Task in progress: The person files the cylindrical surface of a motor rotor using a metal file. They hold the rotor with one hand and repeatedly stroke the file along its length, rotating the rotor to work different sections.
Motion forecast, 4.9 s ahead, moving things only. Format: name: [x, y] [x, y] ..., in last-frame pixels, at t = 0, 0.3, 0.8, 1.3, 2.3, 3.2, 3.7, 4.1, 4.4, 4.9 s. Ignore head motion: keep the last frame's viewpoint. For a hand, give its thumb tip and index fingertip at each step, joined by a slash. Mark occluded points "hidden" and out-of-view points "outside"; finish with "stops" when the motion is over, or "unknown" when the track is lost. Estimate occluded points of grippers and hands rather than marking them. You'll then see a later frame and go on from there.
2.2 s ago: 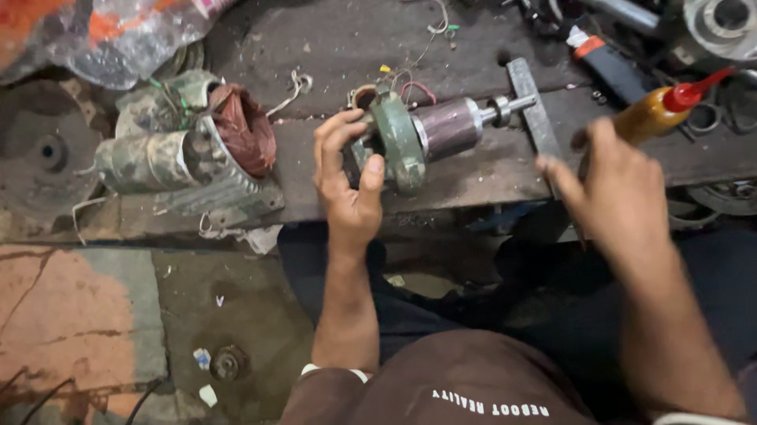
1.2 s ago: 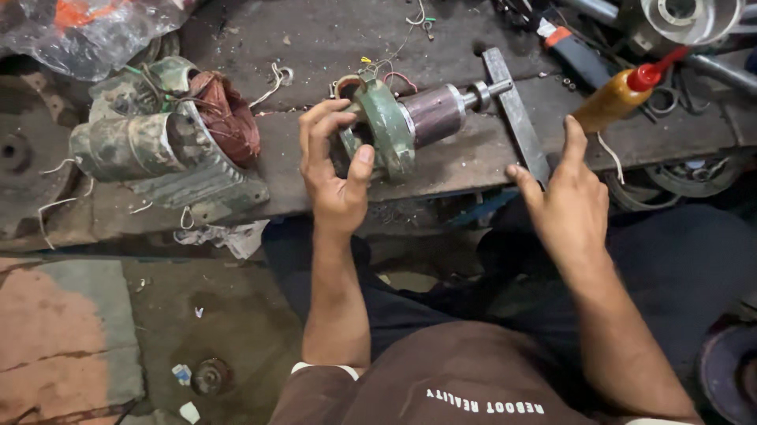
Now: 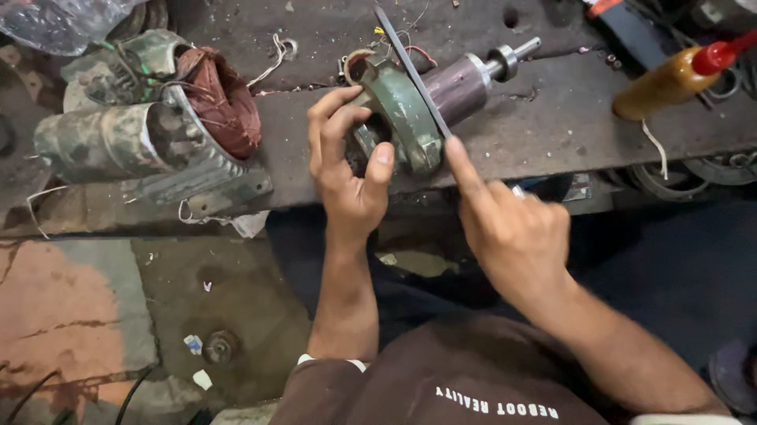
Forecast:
flat metal file: [428, 104] [444, 114] [462, 143] [458, 148] [450, 112] [430, 79] [417, 68] [520, 151] [465, 144] [454, 140]
right hand: [475, 198]/[456, 148] [487, 201]/[466, 145] [488, 217]/[489, 164] [500, 237]/[483, 185] [472, 192]/[483, 128] [453, 156]/[466, 91] [445, 151]/[457, 83] [526, 234]/[551, 182] [489, 222]/[501, 169] [469, 208]/[485, 154]

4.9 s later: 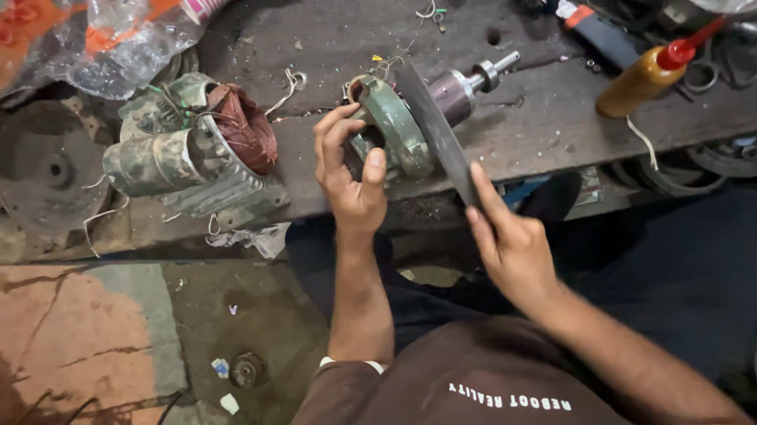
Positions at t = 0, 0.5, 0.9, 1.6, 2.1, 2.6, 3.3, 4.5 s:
flat metal file: [447, 148] [442, 136] [422, 107] [445, 141] [449, 141] [451, 152] [419, 113] [417, 115]
left hand: [380, 149]/[359, 121] [383, 153]/[365, 125] [377, 152]/[360, 123] [381, 154]/[361, 127] [383, 158]/[370, 132] stops
right hand: [466, 208]/[474, 157] [466, 206]/[467, 163] [453, 186]/[460, 134] [461, 199]/[474, 146] [470, 204]/[479, 152] [468, 212]/[481, 163] [463, 187]/[447, 142] [474, 200]/[447, 145]

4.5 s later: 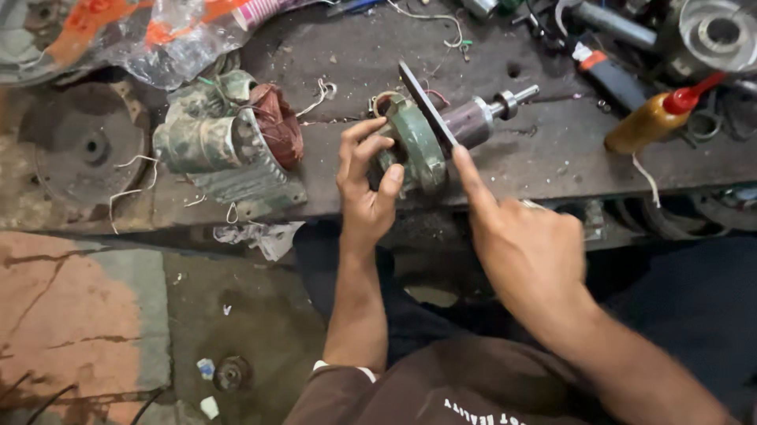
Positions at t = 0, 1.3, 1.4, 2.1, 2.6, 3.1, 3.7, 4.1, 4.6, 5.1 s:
motor rotor with green end cover: [442, 133] [441, 136] [444, 134] [436, 128] [455, 140] [532, 189] [590, 201] [581, 203] [597, 215] [586, 187]
flat metal file: [440, 124] [530, 199] [522, 185] [531, 235] [534, 251] [583, 259] [571, 240] [556, 206] [575, 266] [566, 170]
left hand: [400, 163]/[389, 135] [406, 174]/[389, 151] [415, 178]/[392, 157] [394, 127]/[382, 93] [420, 169]/[386, 128] [458, 248]/[404, 160] [512, 280]/[430, 191] [510, 274]/[435, 195] [511, 283]/[435, 189] [506, 259]/[430, 177]
right hand: [487, 211]/[466, 155] [533, 266]/[552, 226] [524, 256]/[543, 215] [530, 279]/[559, 252] [542, 298]/[564, 270] [581, 302]/[625, 297] [575, 298]/[611, 284] [581, 305]/[614, 274] [580, 319]/[622, 309] [580, 265]/[609, 248]

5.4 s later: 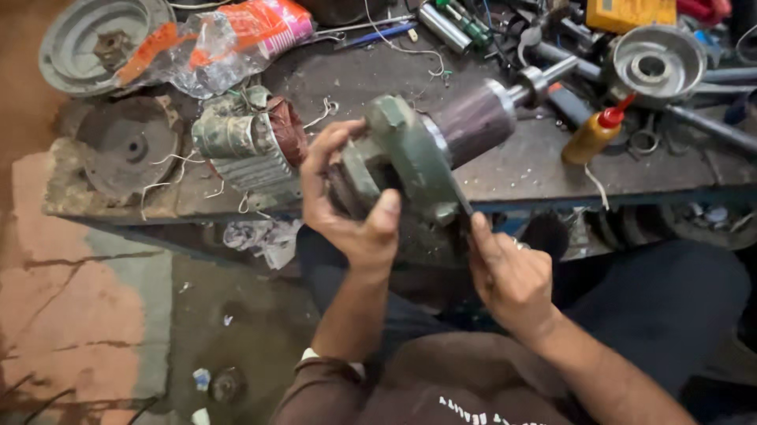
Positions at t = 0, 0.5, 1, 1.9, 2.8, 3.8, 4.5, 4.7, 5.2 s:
motor rotor with green end cover: [440, 142] [428, 154] [420, 152] [439, 99] [390, 142] [382, 151] [306, 192] [156, 244] [126, 241]
flat metal file: [462, 203] [447, 201] [509, 179] hidden [471, 123] stops
left hand: [391, 193]/[344, 142] [388, 168]/[363, 139] [385, 167]/[370, 140] [369, 91]/[384, 71] [327, 144]/[292, 99] [315, 144]/[303, 108] [266, 188]/[239, 125] [163, 228]/[137, 180] [82, 298]/[79, 254]
right hand: [475, 252]/[473, 222] [459, 246]/[466, 213] [502, 224]/[521, 194] [542, 145]/[522, 186] [514, 150]/[498, 198] [474, 189]/[493, 188] [429, 133]/[432, 144] [305, 186]/[312, 93] [276, 162]/[279, 85]

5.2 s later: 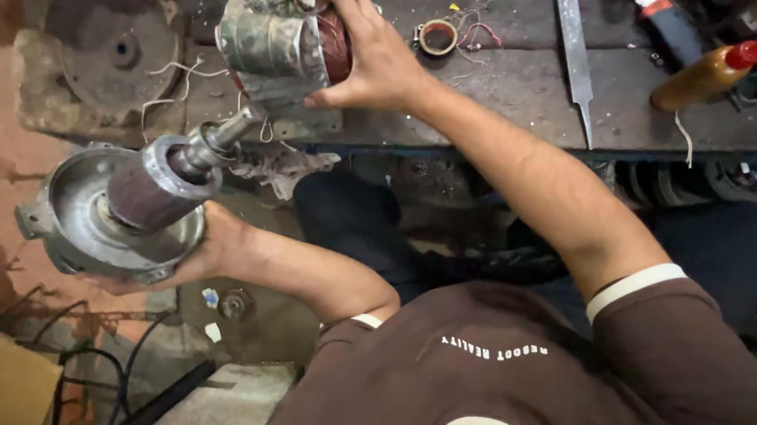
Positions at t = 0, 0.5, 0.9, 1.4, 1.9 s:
motor rotor with green end cover: [136, 201] [163, 199] [329, 106] [326, 101] [314, 113]
green motor stator housing with capacitor: [284, 57] [488, 80] [551, 76] [574, 83] [574, 83]
left hand: [97, 277]/[77, 216] [129, 277]/[97, 224] [270, 178]/[209, 161] [269, 152]/[225, 111] [246, 146]/[235, 89]
right hand: [316, 101]/outside [507, 122]/[527, 8] [567, 131]/[595, 10] [637, 195]/outside unknown

